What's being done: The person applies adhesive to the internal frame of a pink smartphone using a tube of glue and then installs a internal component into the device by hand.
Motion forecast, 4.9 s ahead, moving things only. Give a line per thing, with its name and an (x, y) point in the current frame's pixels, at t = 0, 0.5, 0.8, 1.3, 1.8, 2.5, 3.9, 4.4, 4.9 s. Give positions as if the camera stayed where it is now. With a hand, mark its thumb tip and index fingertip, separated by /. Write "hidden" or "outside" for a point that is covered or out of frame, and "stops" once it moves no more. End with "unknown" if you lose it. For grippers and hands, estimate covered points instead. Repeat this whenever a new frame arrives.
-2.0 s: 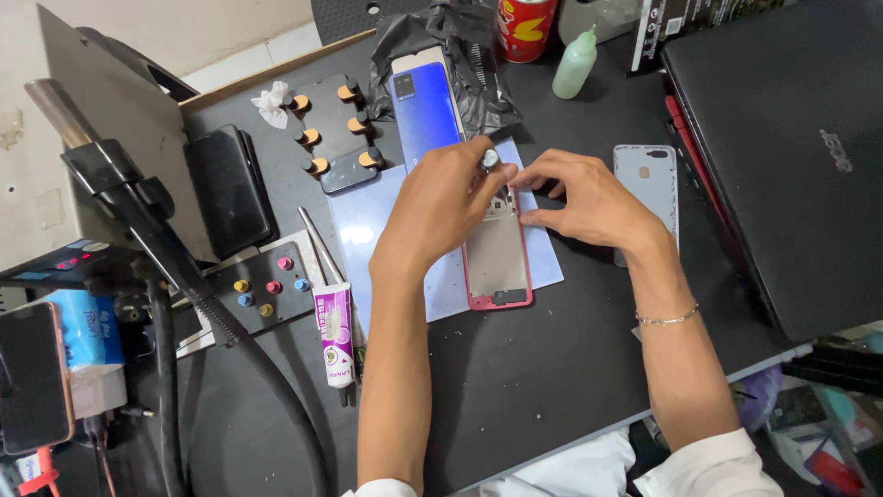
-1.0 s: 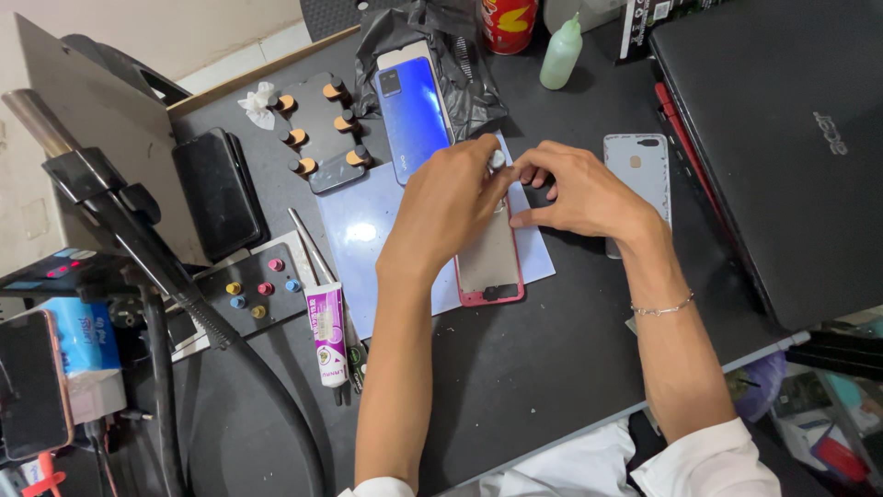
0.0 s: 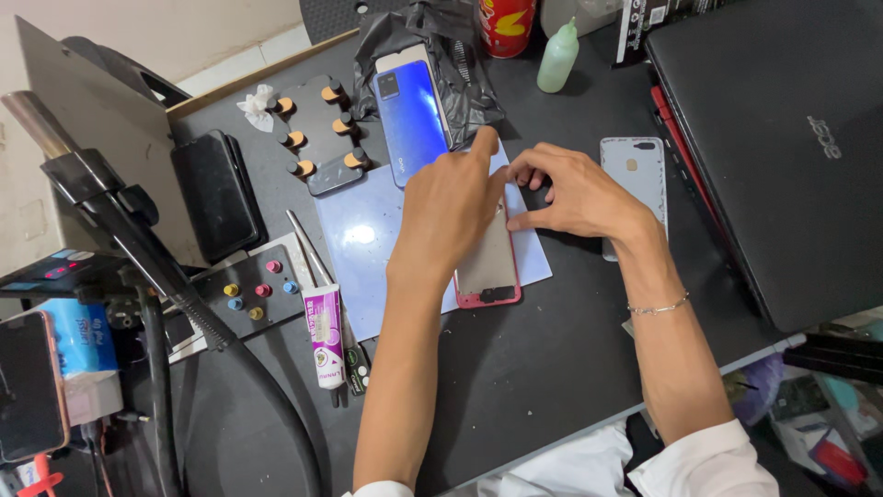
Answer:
left hand: (496, 178)/(483, 155) (498, 185)/(501, 135) (495, 181)/(497, 130) (506, 180)/(499, 140) (501, 183)/(497, 130) (515, 170)/(493, 147) (502, 175)/(497, 139) (500, 177)/(500, 128) (505, 180)/(498, 132)

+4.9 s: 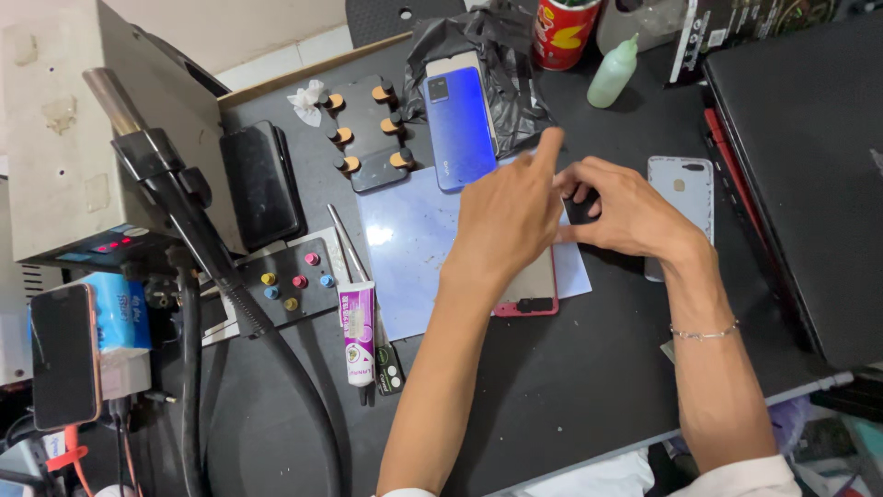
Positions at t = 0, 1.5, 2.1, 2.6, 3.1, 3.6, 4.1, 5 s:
small precision screwdriver: hidden (392, 226) (397, 224) (402, 221) (430, 222) stops
left hand: (552, 190)/(551, 142) (384, 236)/(382, 223) (387, 232)/(387, 225) (390, 227)/(392, 221) (420, 226)/(423, 220) (425, 227)/(428, 221) (424, 225)/(426, 219) (430, 231)/(431, 223)
right hand: (554, 238)/(560, 191) (474, 271)/(460, 221) (471, 270)/(458, 218) (480, 246)/(473, 216) (490, 236)/(483, 217) (489, 234)/(488, 221) (494, 231)/(499, 222) (492, 232)/(495, 223)

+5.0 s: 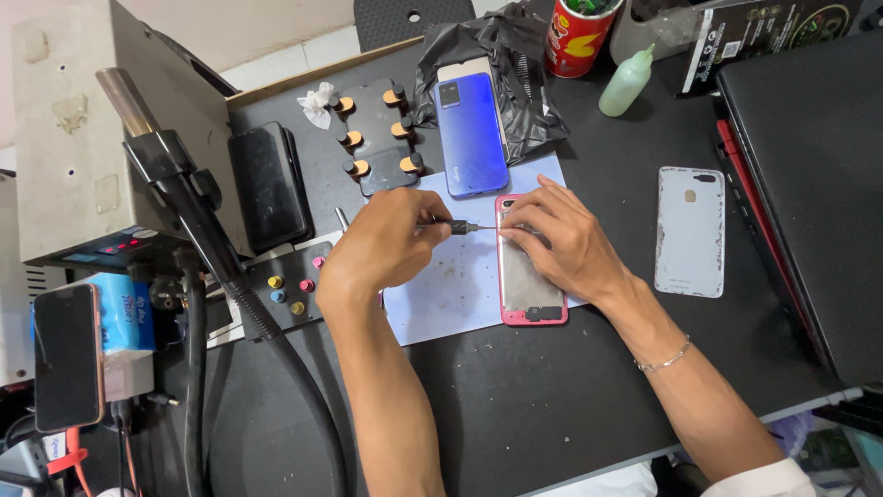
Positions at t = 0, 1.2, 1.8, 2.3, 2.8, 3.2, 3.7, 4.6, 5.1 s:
small precision screwdriver: (450, 226) (428, 221) (453, 206) (471, 200) (481, 200) hidden hidden hidden hidden
left hand: (444, 233)/(445, 225) (426, 222)/(424, 215) (458, 220)/(451, 199) (484, 214)/(478, 196) (487, 213)/(490, 194) (510, 181)/(492, 175) (506, 199)/(499, 173) (500, 186)/(492, 169) (517, 194)/(490, 164)
right hand: (506, 235)/(510, 226) (502, 239)/(505, 228) (524, 237)/(526, 212) (528, 246)/(530, 210) stops

